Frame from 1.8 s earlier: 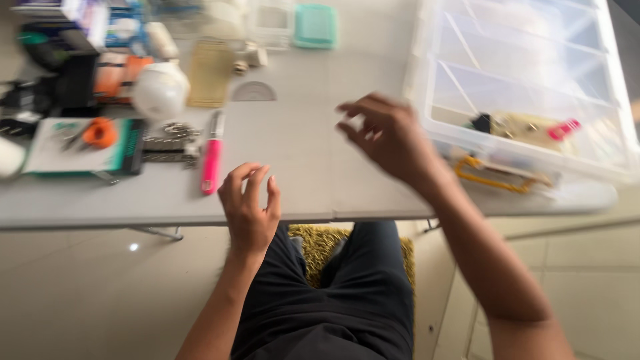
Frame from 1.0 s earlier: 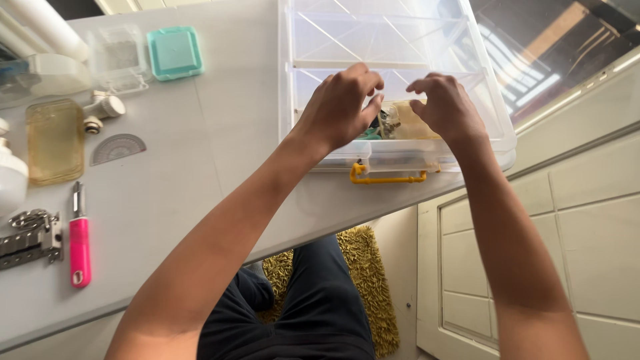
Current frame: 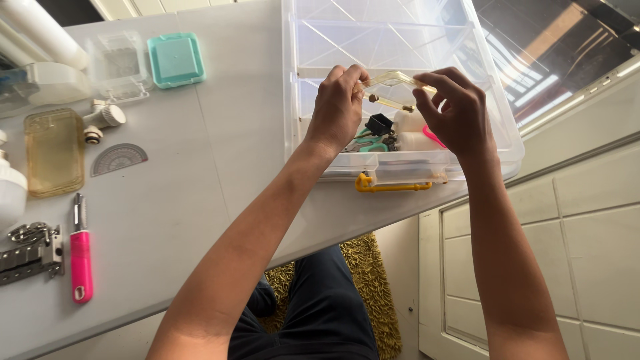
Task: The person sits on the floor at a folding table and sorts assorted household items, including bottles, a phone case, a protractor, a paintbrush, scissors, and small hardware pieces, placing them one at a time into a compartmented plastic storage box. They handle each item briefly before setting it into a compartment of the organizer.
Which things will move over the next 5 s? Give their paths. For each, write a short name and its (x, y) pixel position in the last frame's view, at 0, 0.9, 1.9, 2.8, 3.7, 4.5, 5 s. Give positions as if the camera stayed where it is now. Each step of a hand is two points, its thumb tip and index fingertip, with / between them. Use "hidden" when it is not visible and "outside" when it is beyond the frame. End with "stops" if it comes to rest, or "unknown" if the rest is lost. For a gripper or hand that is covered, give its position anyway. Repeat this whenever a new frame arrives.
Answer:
clear yellowish phone case: (392, 88) (422, 94) (126, 180) (145, 158) (19, 174) (29, 164) (29, 164)
left hand: (361, 88)/(366, 80) (372, 115)/(370, 87) (135, 229)/(120, 208) (155, 233)/(146, 217) (41, 215)/(64, 211) (18, 229)/outside (19, 228)/outside
right hand: (415, 92)/(417, 80) (436, 97)/(443, 94) (156, 170)/(152, 144) (159, 154)/(164, 133) (66, 183)/(75, 177) (80, 158)/(90, 129) (78, 166)/(84, 137)

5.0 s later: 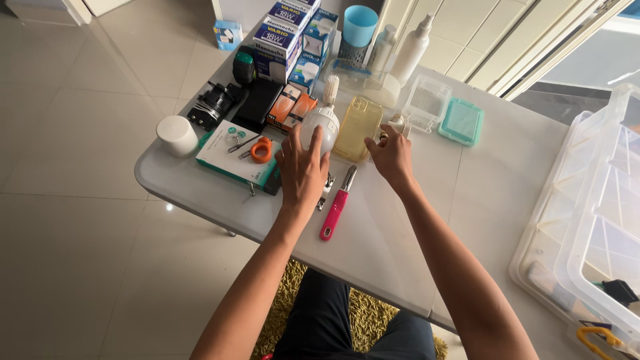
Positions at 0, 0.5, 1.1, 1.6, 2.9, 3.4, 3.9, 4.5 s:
small white plastic bottle: outside outside outside outside outside outside outside (438, 168)
left hand: (327, 154)/(317, 126) (410, 192)/(409, 166) (625, 297)/(639, 288) (638, 270)/(629, 260) outside/(629, 261) outside (609, 291)/(625, 236) (436, 195)/(430, 173)
right hand: (366, 138)/(381, 123) (425, 182)/(438, 159) outside outside outside outside outside (436, 178)/(458, 156)

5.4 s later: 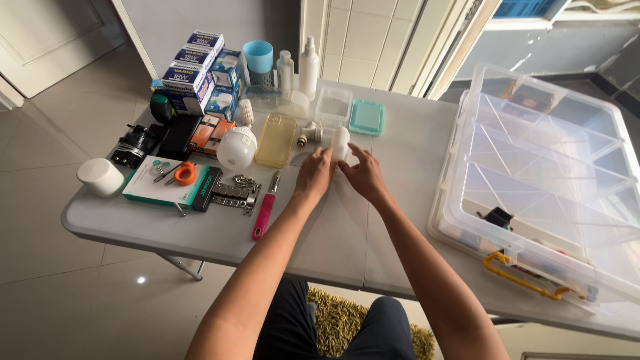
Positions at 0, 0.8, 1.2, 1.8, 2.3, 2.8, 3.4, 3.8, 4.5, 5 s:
small white plastic bottle: (538, 247) (538, 247) (538, 247) (544, 244) (584, 222) (506, 157) (374, 155) (367, 154) (358, 153) (356, 154)
left hand: (333, 163)/(330, 150) (449, 175)/(455, 160) (537, 221)/(536, 216) (562, 234)/(546, 229) (573, 231)/(581, 201) (517, 188)/(501, 152) (355, 168)/(338, 150) (343, 175)/(337, 153) (338, 174)/(336, 155) (336, 175)/(334, 151)
right hand: (339, 163)/(350, 143) (478, 188)/(485, 175) (589, 245)/(586, 235) (569, 268)/(569, 251) (625, 222)/(637, 199) (535, 161)/(562, 126) (374, 156)/(389, 138) (364, 151)/(379, 139) (357, 168)/(361, 145) (357, 169)/(363, 145)

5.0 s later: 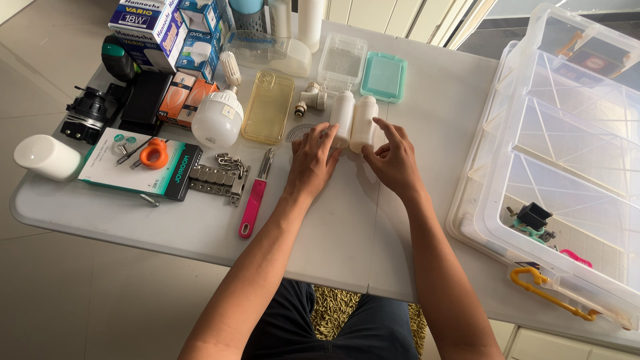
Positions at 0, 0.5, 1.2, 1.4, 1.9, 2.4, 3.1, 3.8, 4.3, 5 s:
wooden-handled paintbrush: hidden hidden hidden hidden hidden hidden (529, 210) (624, 157) (411, 197) (349, 209)
left hand: (338, 153)/(336, 124) (337, 151)/(335, 125) (340, 151)/(337, 126) (335, 147)/(337, 130) (394, 187)/(404, 184) (570, 213)/(574, 209) (565, 194)/(578, 184) (548, 184)/(530, 138) (393, 163)/(395, 161) (324, 165)/(327, 156)
right hand: (365, 149)/(375, 118) (363, 148)/(373, 117) (368, 143)/(380, 119) (376, 138)/(389, 117) (471, 207)/(482, 189) (541, 238)/(523, 220) (535, 220)/(528, 209) (626, 168)/(638, 153) (421, 191)/(409, 175) (350, 199)/(341, 192)

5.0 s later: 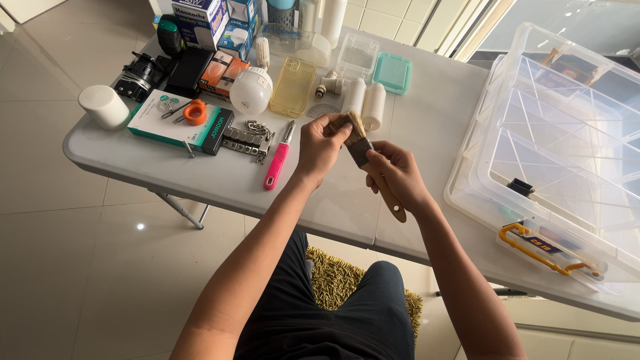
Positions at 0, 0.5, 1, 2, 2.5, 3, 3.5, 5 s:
wooden-handled paintbrush: (368, 162) (390, 134) (405, 125) (393, 122) stops
left hand: (350, 124)/(352, 119) (355, 130)/(336, 110) (372, 157)/(373, 140) (372, 163)/(372, 155) (374, 162)/(374, 156) (416, 167)/(419, 160) (537, 140)/(553, 138) (513, 137)/(515, 130)
right hand: (370, 152)/(361, 150) (395, 163)/(403, 145) (405, 144)/(414, 133) (388, 144)/(396, 128) (390, 147)/(397, 132) (438, 188)/(441, 170) (551, 179)/(545, 167) (475, 180)/(478, 181)

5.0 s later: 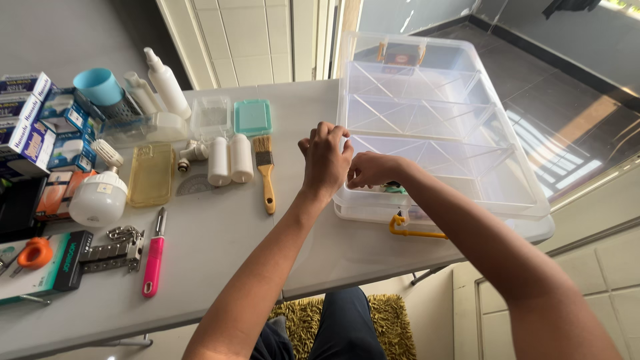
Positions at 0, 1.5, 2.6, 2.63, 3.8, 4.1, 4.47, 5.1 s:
small metal hardware piece: (351, 178) (169, 247) (71, 294) (71, 295) (55, 293) (55, 293) (55, 293) hidden
left hand: (348, 142)/(346, 136) (116, 280)/(109, 276) (80, 293)/(49, 288) (79, 293)/(49, 288) (104, 268)/(91, 268) (251, 212)/(249, 206) (361, 150)/(363, 145) (369, 154)/(373, 151)
right hand: (351, 186)/(357, 184) (179, 243)/(178, 240) (88, 293)/(84, 289) (89, 293)/(84, 289) (154, 236)/(149, 229) (324, 154)/(321, 147) (406, 167)/(397, 155) (389, 163)/(389, 162)

